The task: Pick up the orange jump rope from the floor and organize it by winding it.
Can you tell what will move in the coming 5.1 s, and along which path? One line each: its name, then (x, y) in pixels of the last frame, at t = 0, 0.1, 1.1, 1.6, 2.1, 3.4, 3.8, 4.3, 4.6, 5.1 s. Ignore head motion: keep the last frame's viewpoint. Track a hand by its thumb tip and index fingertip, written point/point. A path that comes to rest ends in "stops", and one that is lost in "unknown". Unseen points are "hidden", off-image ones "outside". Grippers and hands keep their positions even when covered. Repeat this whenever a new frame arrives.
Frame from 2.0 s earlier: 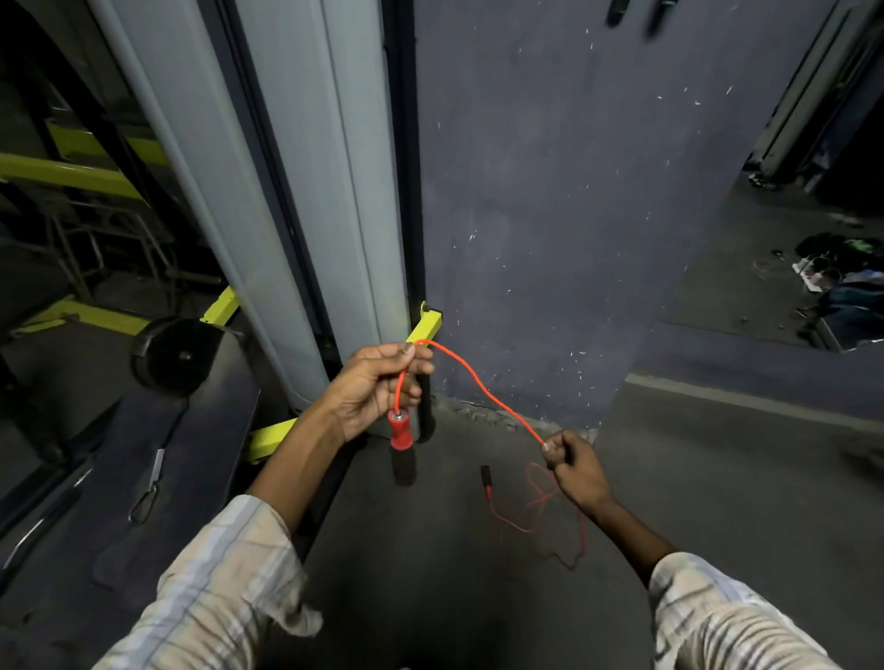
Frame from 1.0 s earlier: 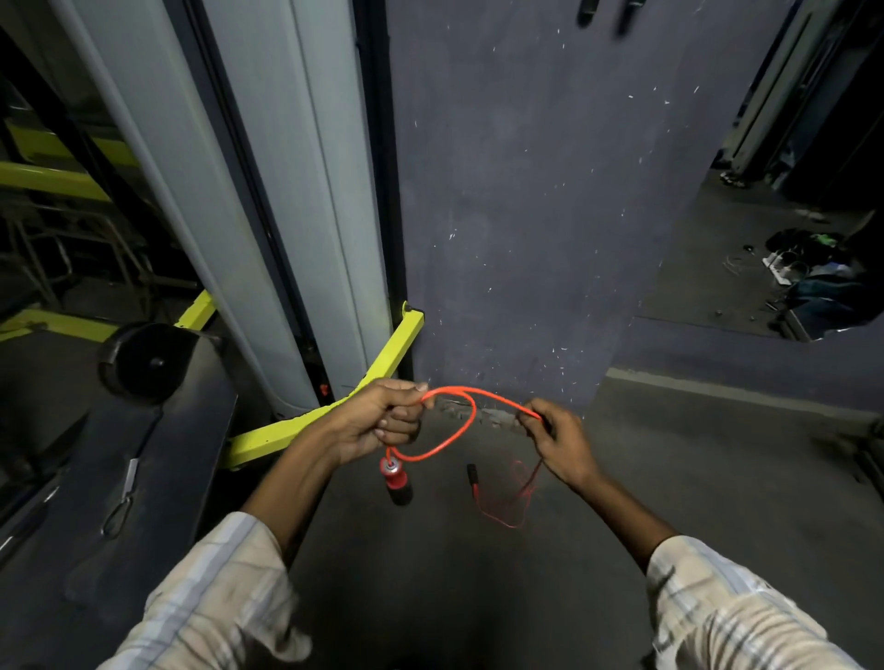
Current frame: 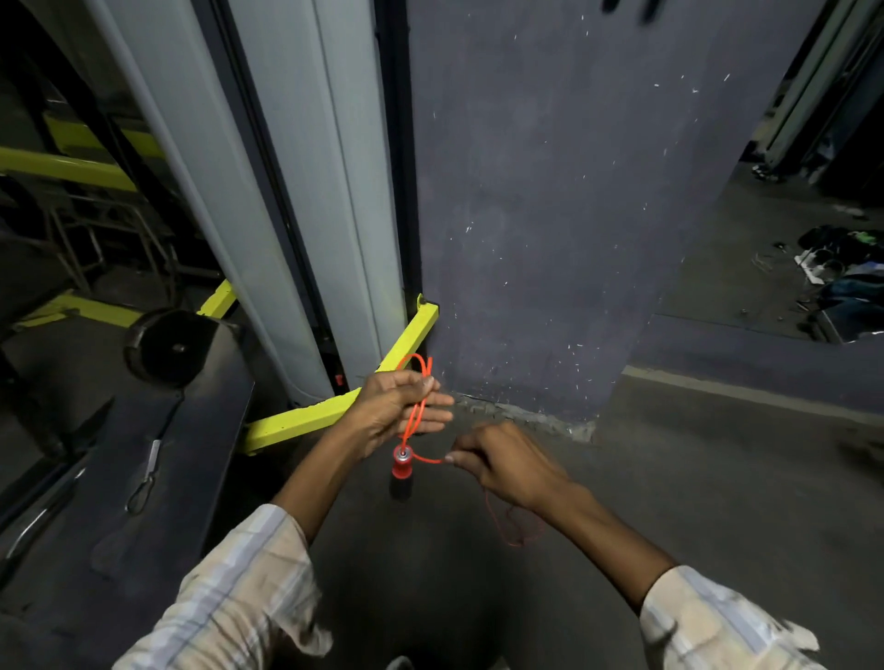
orange jump rope: (416, 412) (426, 418) (466, 467) (448, 429) (391, 383) (387, 388) (405, 423) (456, 466) (452, 440) (388, 369)
left hand: (437, 386)/(439, 393) (445, 401)/(448, 410) (485, 410)/(469, 436) (441, 382)/(435, 400) (364, 339)/(374, 354) (361, 342)/(361, 362) (431, 389)/(430, 405) (470, 416)/(470, 443) (449, 394)/(437, 417) (360, 320)/(356, 341)
right hand: (448, 456)/(461, 460) (444, 452)/(450, 451) (486, 436)/(489, 447) (515, 447)/(512, 467) (564, 484)/(567, 496) (545, 463)/(547, 479) (470, 471)/(486, 485) (472, 420)/(488, 418) (512, 420)/(516, 442) (544, 443)/(545, 462)

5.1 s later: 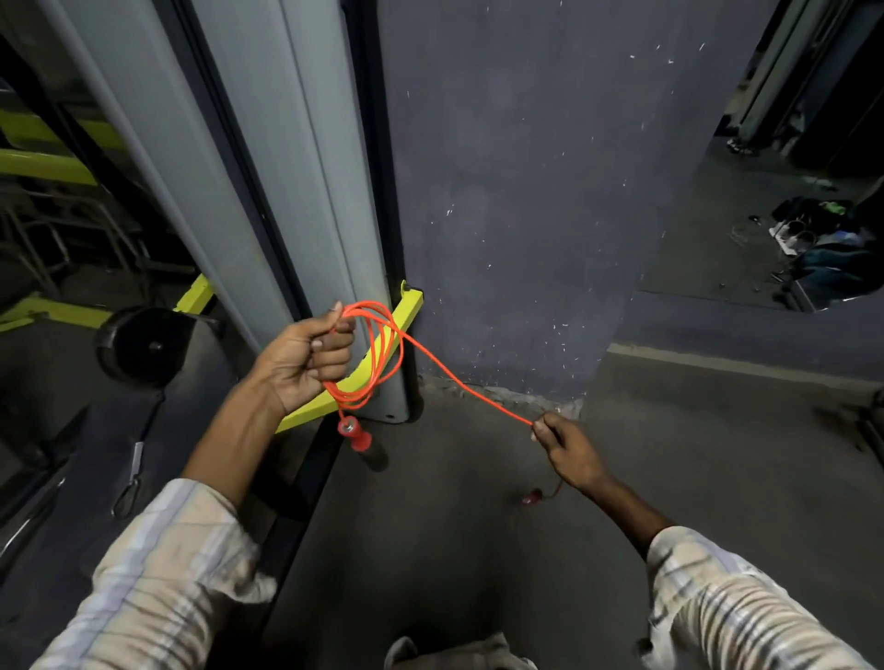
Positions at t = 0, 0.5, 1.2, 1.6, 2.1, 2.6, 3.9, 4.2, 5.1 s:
orange jump rope: (376, 356) (420, 414) (430, 412) (402, 370) (435, 407) (454, 460) (448, 447) (456, 443) (448, 369)
left hand: (344, 307)/(341, 329) (442, 375)/(444, 391) (425, 357)/(420, 384) (377, 315)/(376, 341) (455, 370)/(457, 387) (461, 399)/(458, 426) (462, 389)/(472, 403) (461, 384)/(458, 411) (455, 362)/(451, 348)
right hand: (535, 423)/(537, 441) (444, 431)/(455, 440) (497, 403)/(498, 422) (525, 416)/(526, 436) (455, 445)/(472, 457) (466, 405)/(487, 399) (435, 431)/(446, 425) (464, 407)/(482, 391) (473, 368)/(479, 375)

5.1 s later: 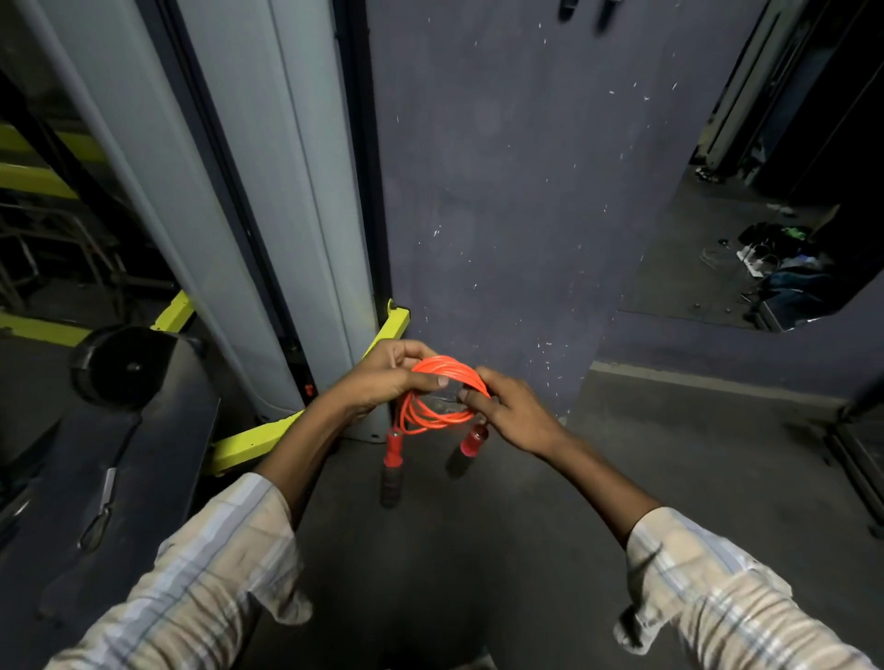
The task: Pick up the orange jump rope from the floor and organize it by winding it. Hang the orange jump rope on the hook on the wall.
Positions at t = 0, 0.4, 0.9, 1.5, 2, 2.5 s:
orange jump rope: (439, 392) (426, 329) (424, 152) outside outside outside
left hand: (447, 386)/(443, 372) (433, 307)/(437, 303) (407, 110)/(423, 91) outside outside outside
right hand: (464, 392)/(470, 398) (438, 318)/(439, 302) (436, 117)/(436, 92) outside outside outside

